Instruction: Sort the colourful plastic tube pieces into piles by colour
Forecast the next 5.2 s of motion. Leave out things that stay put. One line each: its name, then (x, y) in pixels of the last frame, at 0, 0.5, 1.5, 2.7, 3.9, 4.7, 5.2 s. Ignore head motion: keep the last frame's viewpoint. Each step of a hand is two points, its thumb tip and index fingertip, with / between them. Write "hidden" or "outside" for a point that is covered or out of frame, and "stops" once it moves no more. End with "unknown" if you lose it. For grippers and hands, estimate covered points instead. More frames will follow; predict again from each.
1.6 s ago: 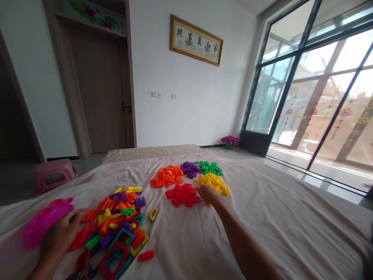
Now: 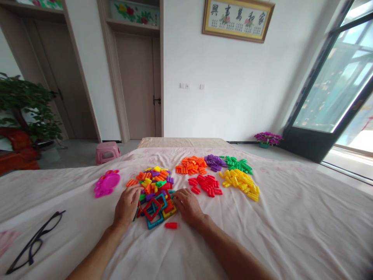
purple multi-tube piece: (170, 180) (170, 180) (170, 180) (170, 180) hidden (183, 176) hidden
left hand: (139, 190)/(143, 189) (136, 193)/(138, 190) (136, 193)/(138, 192) (135, 194)/(137, 192) (130, 193)/(133, 191) stops
right hand: (175, 199)/(172, 198) (166, 197)/(166, 197) (184, 184)/(181, 185) (230, 173)/(231, 170) (172, 185)/(167, 179) (184, 182)/(182, 175) (209, 167)/(207, 161)

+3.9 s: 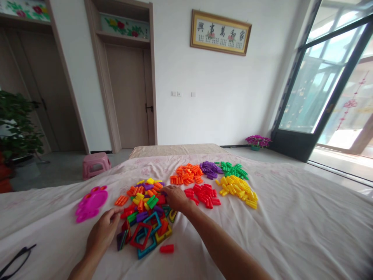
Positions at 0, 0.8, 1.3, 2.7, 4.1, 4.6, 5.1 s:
yellow tube piece: hidden hidden hidden hidden hidden (166, 187) (219, 174)
right hand: (166, 198)/(161, 192) (179, 195)/(177, 186) (205, 175)/(202, 169) (181, 177)/(181, 169) (158, 196)/(159, 194) (170, 188)/(168, 187) (223, 177)/(223, 175)

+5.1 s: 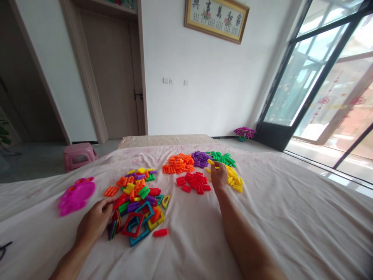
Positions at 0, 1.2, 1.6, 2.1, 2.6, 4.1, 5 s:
red multi-tube piece: (154, 192) (158, 189) (180, 172) hidden hidden hidden hidden
right hand: (214, 165)/(214, 163) (163, 185)/(160, 187) (184, 168)/(181, 169) (171, 181)/(169, 181) (151, 197)/(141, 185) (189, 172)/(186, 167) (162, 185)/(161, 188)

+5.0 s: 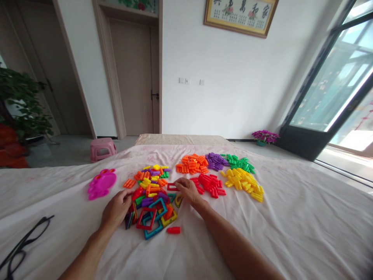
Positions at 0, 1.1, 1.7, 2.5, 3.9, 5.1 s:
right hand: (176, 184)/(174, 187) (197, 168)/(196, 168) (192, 168)/(190, 165) (168, 197)/(164, 196) (191, 173)/(191, 171) (160, 195)/(161, 200)

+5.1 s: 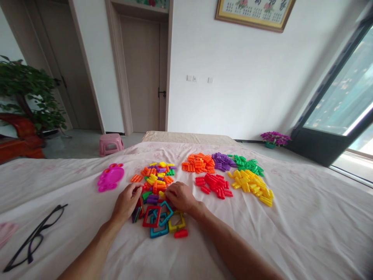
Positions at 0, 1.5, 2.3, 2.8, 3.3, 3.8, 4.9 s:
small orange tube piece: hidden (184, 159) (175, 160) stops
right hand: (166, 192)/(167, 197) (188, 167)/(188, 162) (166, 189)/(162, 186) (177, 173)/(176, 176) (190, 167)/(191, 162) (175, 186)/(171, 182) (216, 156)/(216, 158)

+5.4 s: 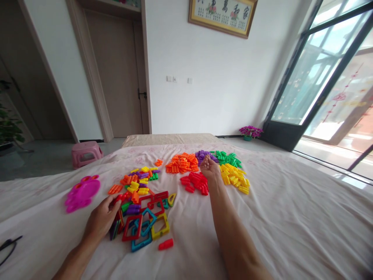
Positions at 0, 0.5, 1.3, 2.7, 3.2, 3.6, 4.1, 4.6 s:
yellow tube piece: (229, 165) (270, 177) (270, 177) (271, 170) hidden hidden hidden hidden
right hand: (206, 157)/(208, 156) (157, 200)/(154, 197) (178, 192)/(177, 194) (269, 173)/(266, 176) (244, 167)/(238, 171) (224, 171)/(220, 172) (167, 262)/(168, 246) (189, 172)/(190, 172)

